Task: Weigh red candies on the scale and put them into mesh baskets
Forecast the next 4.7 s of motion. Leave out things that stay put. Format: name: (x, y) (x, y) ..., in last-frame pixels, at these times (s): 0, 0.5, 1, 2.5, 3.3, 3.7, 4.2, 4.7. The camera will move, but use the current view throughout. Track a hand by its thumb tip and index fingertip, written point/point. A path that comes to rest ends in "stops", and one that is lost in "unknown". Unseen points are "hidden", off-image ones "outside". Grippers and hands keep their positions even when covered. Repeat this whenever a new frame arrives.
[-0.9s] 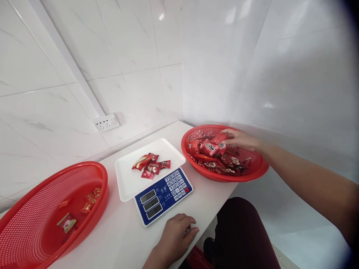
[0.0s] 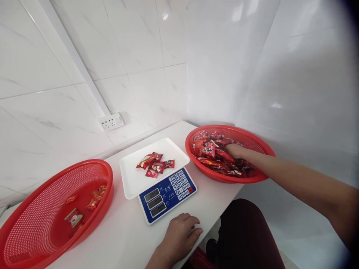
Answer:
small orange-red candy: hidden (230, 142) (172, 165) (154, 181) (147, 182) (144, 182) stops
left hand: (199, 231)/(201, 226) (200, 231)/(201, 226) (203, 233)/(201, 224) (160, 179)/(158, 170) (152, 175)/(148, 165) (149, 157)/(150, 152) (174, 164)/(171, 160) (164, 153)/(164, 157)

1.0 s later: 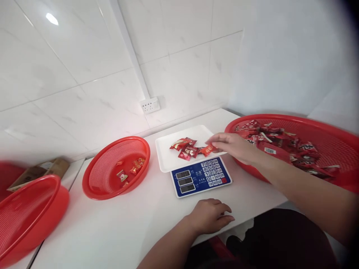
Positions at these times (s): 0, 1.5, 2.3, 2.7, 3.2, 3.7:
small orange-red candy: (208, 149) (187, 162) (180, 161) (177, 161) stops
left hand: (234, 221)/(232, 213) (195, 160)/(193, 152) (186, 156)/(182, 146) (185, 139)/(185, 135) (209, 150)/(206, 146) (204, 135)/(202, 140)
right hand: (213, 143)/(207, 142) (219, 200)/(218, 204) (221, 201)/(219, 206) stops

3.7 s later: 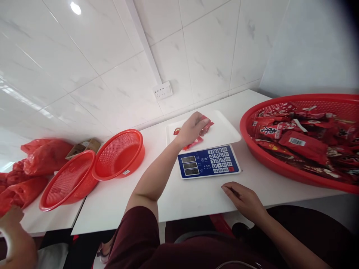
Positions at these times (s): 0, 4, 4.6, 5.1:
small dark red candy: (206, 126) (222, 186) (220, 184) (222, 190)
left hand: (208, 121)/(206, 126) (220, 192)/(225, 188) (218, 186)/(223, 184) (228, 198)/(226, 189)

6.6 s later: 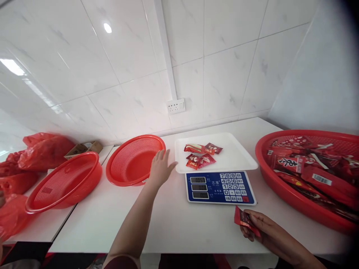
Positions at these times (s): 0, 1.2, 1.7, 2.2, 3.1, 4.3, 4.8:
long red and gold candy: (194, 149) (179, 135) (140, 163) stops
small orange-red candy: (193, 164) (193, 164) (193, 164) (193, 164) (193, 164) (184, 158) hidden
small dark red candy: (246, 221) (241, 214) (241, 212) stops
bunch of red and pink candies: (206, 156) (206, 156) (206, 156) (208, 151) (216, 144) (188, 152) (149, 163)
left hand: (177, 162)/(171, 150) (174, 140)/(181, 135) (204, 161)/(202, 150) (208, 159)/(204, 149) (218, 149)/(214, 140) (191, 158)/(190, 149) (154, 156)/(148, 146)
right hand: (246, 213)/(244, 227) (250, 213)/(240, 217) (249, 212)/(238, 214) (251, 210)/(240, 214) (252, 210)/(241, 213) (252, 210)/(245, 216) (250, 210)/(245, 219)

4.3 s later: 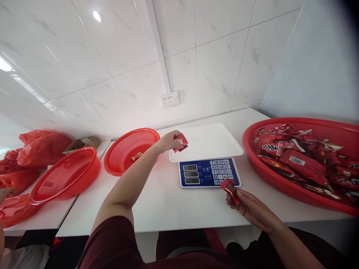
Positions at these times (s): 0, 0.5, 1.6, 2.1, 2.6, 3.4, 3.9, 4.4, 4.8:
small dark red candy: (231, 191) (229, 192) (189, 137) stops
bunch of red and pink candies: (181, 143) (145, 155) stops
large red packet with barcode: (302, 163) (302, 163) (314, 138) (184, 149) stops
red candy with white emblem: hidden hidden hidden hidden hidden hidden (302, 144) (237, 136) (203, 145)
left hand: (183, 147)/(182, 139) (149, 148)/(143, 139) (192, 183)/(194, 183) (189, 181)/(193, 182) (190, 182)/(194, 183) (189, 181)/(192, 181) stops
right hand: (235, 189)/(229, 195) (233, 190)/(229, 198) (298, 146)/(313, 134) (209, 150)/(208, 133) (305, 155)/(305, 158) (289, 156)/(294, 158) (292, 138)/(291, 127) (234, 134)/(233, 129) (199, 141)/(200, 137)

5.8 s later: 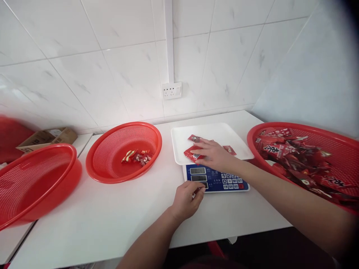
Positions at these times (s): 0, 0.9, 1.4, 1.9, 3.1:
left hand: (202, 189)/(205, 189) (219, 211)/(219, 204) (228, 227)/(225, 215) (225, 223)/(225, 213) (224, 219)/(226, 213)
right hand: (196, 159)/(191, 152) (253, 153)/(250, 143) unknown

